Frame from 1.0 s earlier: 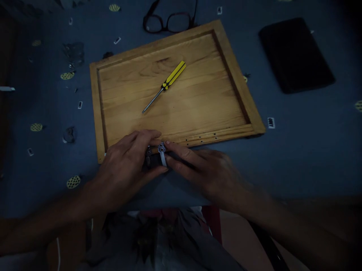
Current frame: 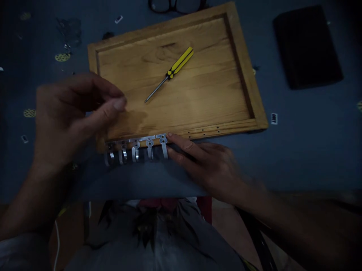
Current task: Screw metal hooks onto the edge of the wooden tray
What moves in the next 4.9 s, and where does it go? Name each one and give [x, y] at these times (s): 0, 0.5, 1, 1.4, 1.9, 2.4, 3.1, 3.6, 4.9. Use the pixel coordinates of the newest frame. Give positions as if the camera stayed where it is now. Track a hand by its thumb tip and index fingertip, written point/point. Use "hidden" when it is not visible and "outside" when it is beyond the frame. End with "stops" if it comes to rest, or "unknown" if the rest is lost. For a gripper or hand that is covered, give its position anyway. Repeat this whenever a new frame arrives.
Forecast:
left hand: [127, 100]/[120, 98] [97, 79]/[96, 90] [96, 73]/[94, 88] [106, 89]/[103, 92] [161, 168]/[158, 137] [163, 162]/[160, 141] [163, 165]/[162, 139] [154, 160]/[158, 138] [155, 162]/[162, 138]

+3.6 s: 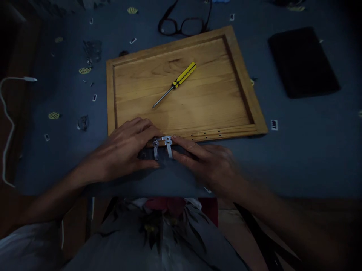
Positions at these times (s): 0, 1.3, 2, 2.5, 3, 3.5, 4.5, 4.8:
left hand: [159, 160]/[164, 139] [161, 161]/[167, 140] [160, 161]/[163, 143] [162, 159]/[164, 141] [163, 160]/[166, 141] [163, 160]/[167, 140] [161, 159]/[171, 140] [162, 159]/[168, 140]

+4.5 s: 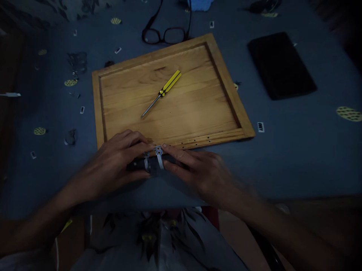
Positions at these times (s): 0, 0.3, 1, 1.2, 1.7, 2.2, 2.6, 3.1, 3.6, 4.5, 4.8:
left hand: [152, 171]/[161, 150] [153, 171]/[158, 150] [148, 173]/[153, 145] [148, 174]/[159, 150] [151, 172]/[157, 153] [151, 172]/[157, 153] [153, 175]/[158, 153] [94, 112]/[102, 114] [72, 97]/[69, 94] [75, 97]/[71, 92] [63, 94]/[63, 95]

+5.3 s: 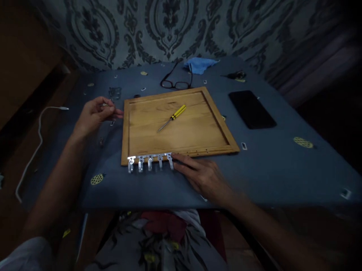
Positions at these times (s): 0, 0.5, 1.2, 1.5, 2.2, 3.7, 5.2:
small metal screw: [105, 105] [170, 149] [171, 153] [172, 153] [172, 154] [171, 155] hidden
left hand: [119, 108]/[113, 108] [175, 152]/[169, 150] [171, 153]/[171, 155] [172, 152]/[173, 156] [173, 153]/[171, 156] [172, 168]/[172, 147] [171, 169]/[170, 142]
right hand: [184, 167]/[170, 165] [184, 165]/[170, 164] [183, 165]/[172, 165] [183, 165]/[172, 164] [182, 166]/[172, 164] [181, 167]/[170, 163] [181, 119]/[170, 112]

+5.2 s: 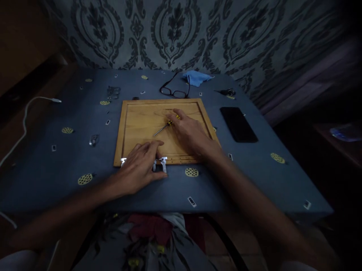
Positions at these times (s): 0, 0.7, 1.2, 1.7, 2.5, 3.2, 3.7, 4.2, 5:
yellow and black screwdriver: [170, 123] [196, 119] [184, 132] [181, 137] [182, 139] [183, 138] [180, 142] [178, 144] [164, 147]
right hand: [177, 125]/[167, 117] [200, 111]/[207, 114] [173, 136]/[176, 136] [168, 141]/[174, 143] [168, 144]/[175, 144] [169, 144]/[177, 145] [165, 150]/[171, 145] [170, 147]/[171, 140] [154, 156]/[163, 146]

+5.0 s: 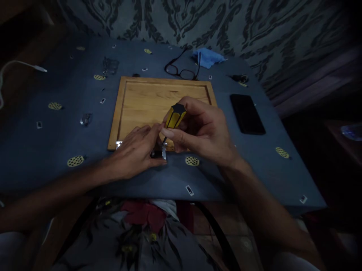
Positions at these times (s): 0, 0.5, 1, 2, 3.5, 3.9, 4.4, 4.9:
yellow and black screwdriver: [173, 123] [189, 125] [200, 119] [189, 123] [190, 124] [187, 129] [193, 124] [190, 123]
right hand: [156, 136]/[168, 126] [170, 133]/[180, 125] [187, 118]/[187, 118] [180, 125]/[178, 115] [171, 130]/[185, 129] [169, 142]/[180, 131] [178, 130]/[183, 118] [178, 126]/[182, 120]

